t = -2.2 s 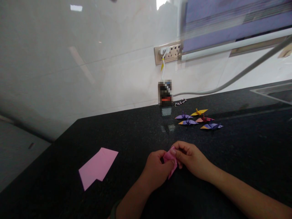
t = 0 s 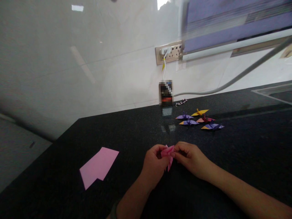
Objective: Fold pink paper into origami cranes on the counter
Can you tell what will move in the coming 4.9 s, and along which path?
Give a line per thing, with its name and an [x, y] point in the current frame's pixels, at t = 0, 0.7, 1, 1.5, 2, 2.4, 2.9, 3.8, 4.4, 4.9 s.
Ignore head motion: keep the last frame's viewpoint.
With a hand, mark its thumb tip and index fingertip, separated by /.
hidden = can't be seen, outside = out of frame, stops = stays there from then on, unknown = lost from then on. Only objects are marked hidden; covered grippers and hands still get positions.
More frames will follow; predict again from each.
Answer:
folded pink origami paper: [169, 155] [174, 147] [172, 153] [172, 156] [174, 157] [166, 151] [170, 154] [171, 158] stops
left hand: [173, 156]/[171, 152] [168, 151]/[164, 141] [168, 149]/[171, 148] [170, 152]/[174, 151] [169, 154]/[173, 152] [160, 149]/[164, 148] [168, 150]/[170, 150] [169, 150]/[172, 154] [169, 149]/[169, 152] [169, 152]/[170, 151]
right hand: [173, 154]/[174, 159] [173, 151]/[174, 152] [171, 151]/[171, 159] [173, 151]/[175, 155] [173, 152]/[175, 160] [172, 158]/[173, 163] [172, 149]/[169, 153] [171, 153]/[167, 154] [172, 151]/[173, 157] [171, 154]/[175, 163]

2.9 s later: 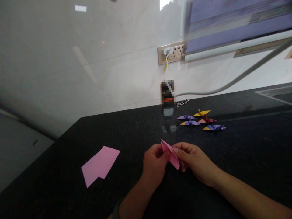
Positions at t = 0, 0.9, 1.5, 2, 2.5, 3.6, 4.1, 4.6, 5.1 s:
left hand: [170, 150]/[171, 150] [170, 150]/[173, 154] [170, 149]/[170, 153] [171, 152]/[171, 151] [172, 151]/[172, 154] [165, 147]/[167, 156] [163, 147]/[164, 152] [163, 145]/[167, 156] [170, 149]/[175, 153]
right hand: [174, 149]/[171, 153] [173, 153]/[169, 154] [174, 151]/[174, 157] [172, 154]/[176, 163] [172, 154]/[178, 163] [176, 160]/[177, 165] [176, 149]/[178, 160] [172, 158]/[177, 166] [172, 151]/[175, 163]

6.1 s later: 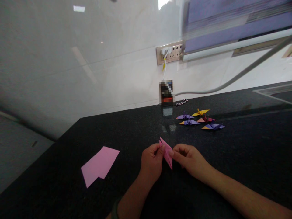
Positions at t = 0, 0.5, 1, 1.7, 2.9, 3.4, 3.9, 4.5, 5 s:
folded pink origami paper: [167, 153] [171, 156] [174, 159] [172, 151] [170, 150] [172, 149] [171, 149] [170, 151] [170, 152]
left hand: [165, 146]/[168, 153] [172, 151]/[174, 155] [175, 158]/[176, 162] [164, 146]/[166, 141] [167, 147]/[169, 150] [170, 156]/[171, 149] [169, 153]/[169, 150] [170, 153]/[166, 144] [169, 152]/[165, 147]
right hand: [170, 152]/[175, 159] [173, 148]/[172, 152] [171, 152]/[172, 156] [174, 147]/[174, 148] [178, 153]/[173, 153] [178, 151]/[174, 152] [178, 149]/[178, 153] [174, 155]/[175, 156] [171, 153]/[172, 156]

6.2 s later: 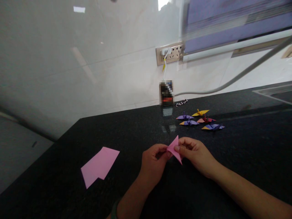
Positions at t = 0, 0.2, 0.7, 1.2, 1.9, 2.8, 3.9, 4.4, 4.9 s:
folded pink origami paper: [174, 149] [172, 148] [170, 150] [174, 149] [169, 149] [168, 148] [168, 149] [169, 152] [168, 152]
left hand: [171, 153]/[172, 150] [171, 152]/[173, 150] [169, 148]/[171, 151] [171, 155]/[173, 151] [169, 150]/[168, 152] [167, 146]/[162, 143] [172, 151]/[174, 148] [171, 151]/[173, 150] [170, 149]/[173, 150]

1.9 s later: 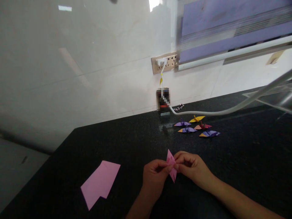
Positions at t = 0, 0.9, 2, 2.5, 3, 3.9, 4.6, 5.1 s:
folded pink origami paper: [172, 165] [171, 164] [171, 166] [172, 169] [170, 169] [173, 169] [174, 173] [173, 170]
left hand: [171, 166]/[171, 168] [169, 162]/[163, 158] [175, 168]/[176, 165] [174, 167]/[175, 165] [172, 165]/[175, 166] [173, 165]/[176, 168] [170, 164]/[170, 169] [166, 160]/[169, 168]

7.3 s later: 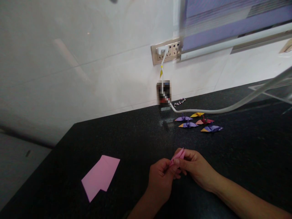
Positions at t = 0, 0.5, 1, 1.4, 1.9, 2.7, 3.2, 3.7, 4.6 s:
folded pink origami paper: [177, 158] [179, 160] [179, 160] [177, 159] [175, 164] [172, 162] stops
left hand: [177, 164]/[181, 171] [179, 167]/[182, 174] [178, 164]/[181, 171] [177, 162]/[180, 168] [169, 159]/[169, 165] [169, 158]/[172, 162] [171, 159]/[173, 161] [174, 162]/[172, 159] [173, 161]/[176, 160]
right hand: [174, 160]/[175, 165] [174, 160]/[178, 167] [186, 142]/[172, 151] [181, 145]/[185, 163] [175, 163]/[176, 165] [177, 156]/[180, 167] [176, 157]/[178, 166] [177, 159]/[177, 160] [177, 161]/[177, 163]

